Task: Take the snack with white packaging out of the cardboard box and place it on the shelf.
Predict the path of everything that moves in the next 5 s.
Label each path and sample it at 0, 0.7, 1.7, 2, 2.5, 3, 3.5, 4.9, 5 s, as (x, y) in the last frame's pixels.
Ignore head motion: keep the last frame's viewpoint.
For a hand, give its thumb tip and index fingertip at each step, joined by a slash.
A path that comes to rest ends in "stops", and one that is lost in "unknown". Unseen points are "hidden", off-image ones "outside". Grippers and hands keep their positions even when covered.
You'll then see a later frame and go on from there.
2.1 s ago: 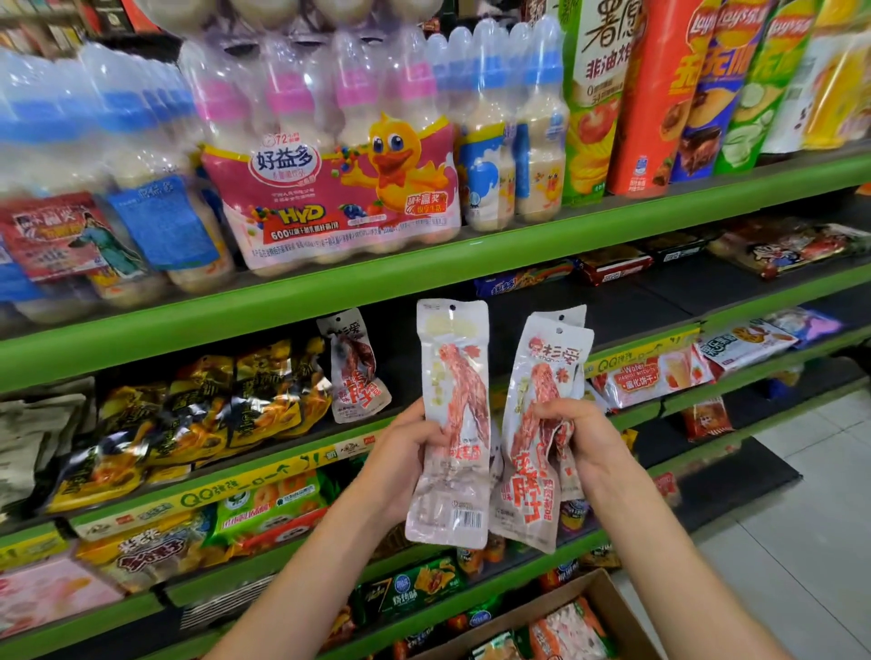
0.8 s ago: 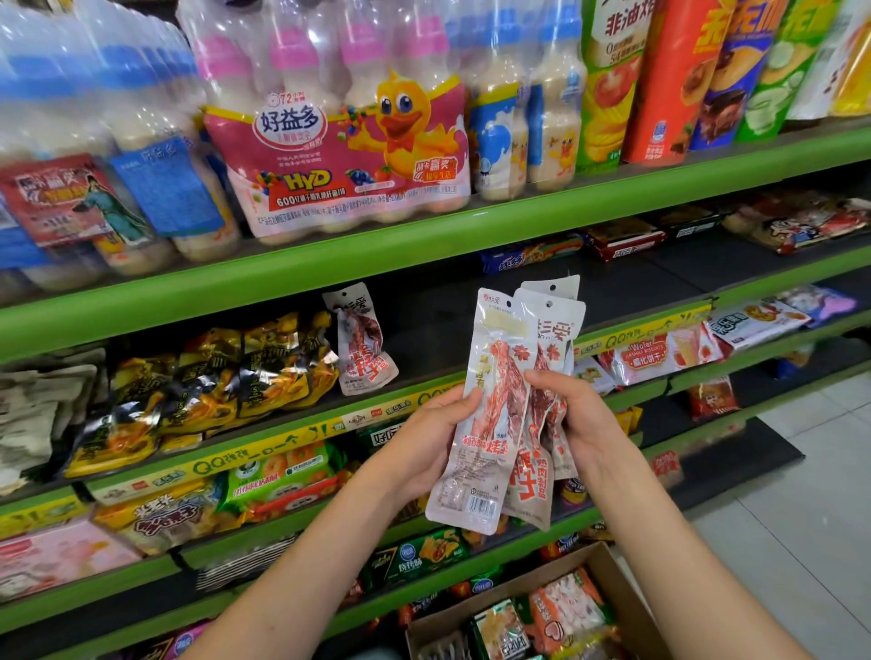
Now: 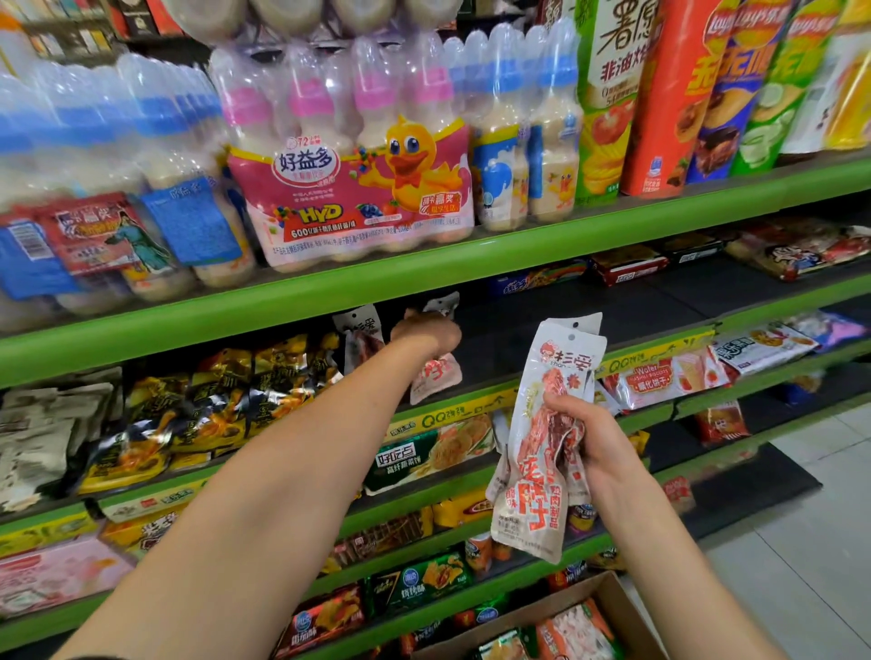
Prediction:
white snack packet with red print: (435, 357) (411, 357) stops
white snack packet with red print: (544, 438) (547, 450) (544, 435) (540, 422) (545, 417) (537, 417) (536, 420) (517, 396) (520, 397)
left hand: (447, 324)/(431, 319) (432, 350)/(416, 336) (523, 411)/(513, 412) (504, 390)/(503, 395) (505, 393)/(511, 384) (508, 394)/(514, 385) (514, 396)/(517, 386) (511, 399)/(524, 372) (512, 399)/(525, 371)
right hand: (540, 403)/(529, 391) (539, 409)/(528, 397) (528, 387)/(511, 386) (526, 409)/(506, 402) (534, 408)/(511, 395) (535, 410)/(514, 395) (535, 412)/(513, 397) (570, 386)/(545, 373) (567, 388)/(543, 384)

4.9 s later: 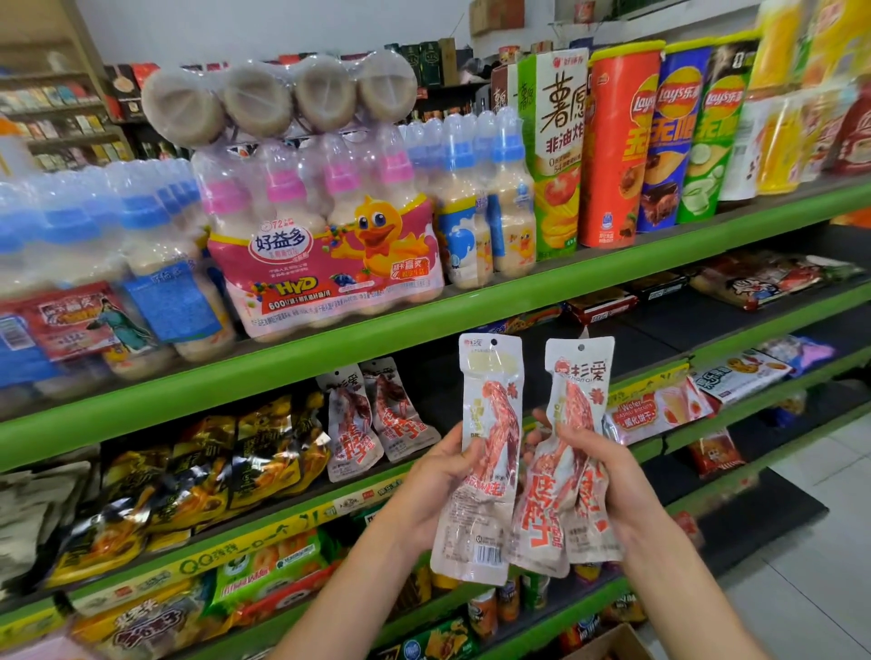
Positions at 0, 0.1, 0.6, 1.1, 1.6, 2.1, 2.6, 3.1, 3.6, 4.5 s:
white snack packet with red print: (485, 456) (486, 457) (488, 457) (493, 453) (465, 402) (458, 396) (436, 397) stops
white snack packet with red print: (547, 476) (547, 477) (553, 476) (558, 480) (558, 489) (554, 499) (543, 506) (519, 475) (497, 462) (514, 455)
white snack packet with red print: (587, 456) (587, 457) (593, 452) (598, 455) (604, 459) (597, 468) (586, 472) (560, 457) (569, 461) (571, 464)
left hand: (493, 450)/(504, 421) (494, 450)/(505, 421) (498, 447)/(506, 418) (499, 443)/(507, 415) (469, 362)/(452, 352) (472, 412)/(461, 381) (506, 390)/(486, 371) (523, 479)/(528, 472) (499, 503)/(495, 485) (495, 457)/(512, 443)
right hand: (548, 434)/(525, 421) (546, 436)/(523, 433) (552, 431)/(526, 417) (558, 433)/(531, 421) (566, 438)/(542, 429) (559, 449)/(536, 441) (550, 457)/(531, 447) (542, 456)/(533, 438) (559, 448)/(536, 446) (562, 438)/(531, 441)

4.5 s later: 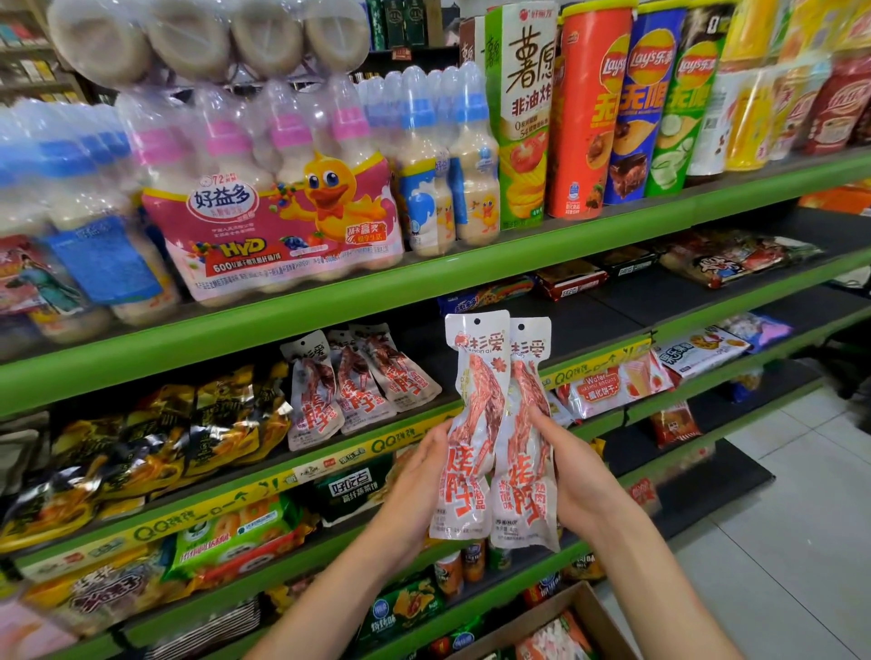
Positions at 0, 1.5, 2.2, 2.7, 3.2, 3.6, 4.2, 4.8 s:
white snack packet with red print: (471, 425) (456, 440) (453, 438) (454, 435) (453, 436) (460, 441) (403, 383) (408, 366)
white snack packet with red print: (525, 433) (508, 457) (521, 448) (526, 442) (512, 442) (491, 443) (452, 363) (443, 349)
left hand: (451, 426)/(470, 413) (453, 430)/(468, 430) (451, 443)/(455, 435) (438, 436)/(451, 432) (438, 432)/(453, 425) (458, 432)/(473, 405) (396, 390)/(396, 364) (410, 350)/(401, 346)
right hand: (518, 407)/(489, 411) (502, 432)/(489, 424) (519, 425)/(502, 413) (527, 419)/(510, 405) (514, 418)/(496, 407) (490, 417)/(473, 394) (436, 371)/(444, 331) (458, 367)/(467, 370)

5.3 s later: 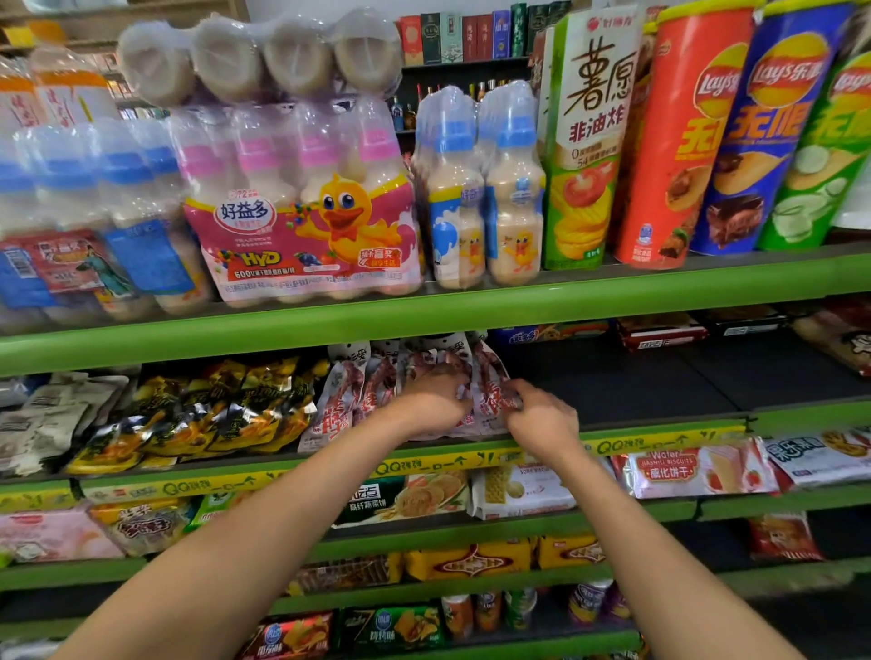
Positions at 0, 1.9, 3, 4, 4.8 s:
white snack packet with red print: (446, 386) hidden hidden (429, 413) hidden
white snack packet with red print: (491, 385) hidden hidden (466, 414) hidden
white snack packet with red print: hidden hidden outside (481, 606) (371, 481)
white snack packet with red print: hidden hidden outside (533, 618) (452, 498)
bunch of white snack packets: hidden hidden outside (575, 634) (501, 493)
left hand: (471, 394)/(466, 377) outside outside (490, 588)/(480, 543) (361, 445)/(371, 431)
right hand: (506, 407)/(502, 383) outside outside outside/(509, 632) (442, 551)/(453, 511)

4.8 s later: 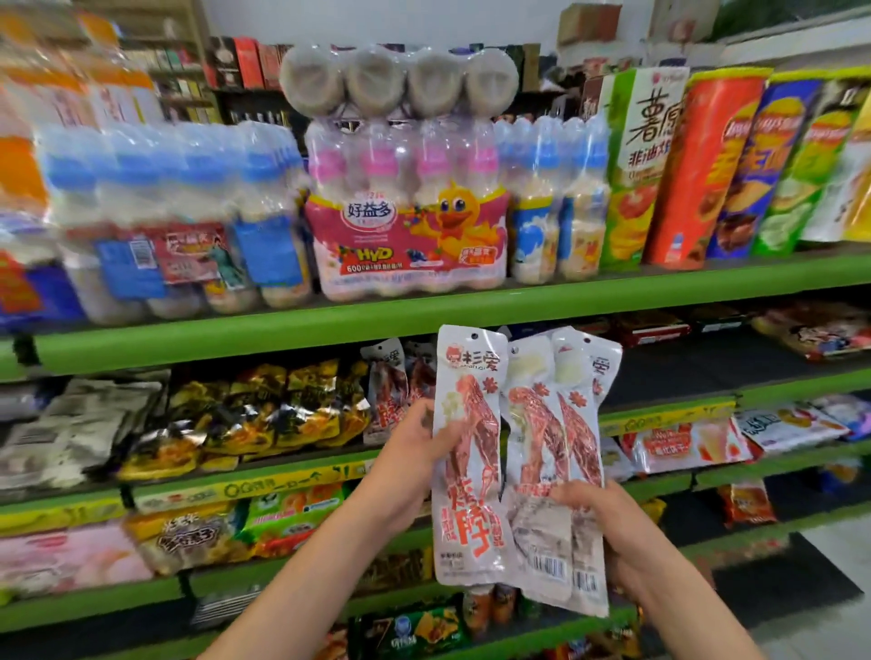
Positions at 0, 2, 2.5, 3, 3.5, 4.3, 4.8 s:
white snack packet with red print: (471, 453) hidden hidden (413, 461) (422, 392) (403, 386) (410, 389)
white snack packet with red print: (536, 465) (519, 468) (515, 470) (517, 470) (531, 474) stops
bunch of white snack packets: (582, 456) (565, 465) (562, 467) (565, 466) (580, 469) stops
right hand: (543, 508)/(531, 480) (528, 495)/(520, 478) (525, 499)/(515, 484) (528, 500)/(519, 490) (541, 500)/(533, 491) (543, 498)/(538, 487) (537, 511)/(525, 473)

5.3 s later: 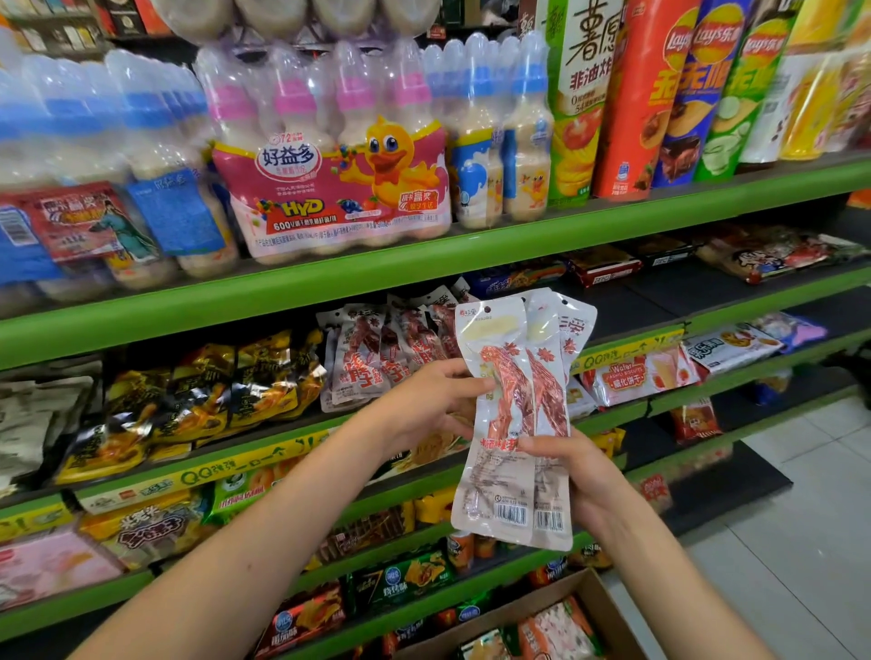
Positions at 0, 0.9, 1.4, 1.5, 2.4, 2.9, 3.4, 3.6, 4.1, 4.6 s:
white snack packet with red print: hidden (488, 407) (462, 399) (462, 399) (428, 368) (390, 347) (404, 338) stops
white snack packet with red print: (498, 416) (544, 414) (562, 418) (558, 420) (556, 414) (559, 422) (556, 418) (554, 418) (536, 433) (508, 410)
bunch of white snack packets: (551, 411) (590, 363) (610, 359) (608, 361) (601, 363) (607, 365) (602, 360) (602, 360) (583, 378) (585, 386)
left hand: (497, 382)/(505, 379) (497, 376)/(502, 377) (462, 399)/(494, 371) (456, 399)/(493, 374) (430, 338)/(435, 339) (402, 325)/(398, 320) (456, 334)/(451, 321) (545, 405)/(538, 372) (549, 384)/(520, 353) (510, 366)/(504, 332)
right hand: (511, 450)/(495, 417) (516, 424)/(502, 407) (539, 423)/(526, 400) (538, 423)/(526, 401) (536, 429)/(523, 404) (536, 432)/(521, 410) (533, 432)/(515, 409) (527, 436)/(515, 403) (542, 409)/(516, 410) (545, 414)/(529, 402)

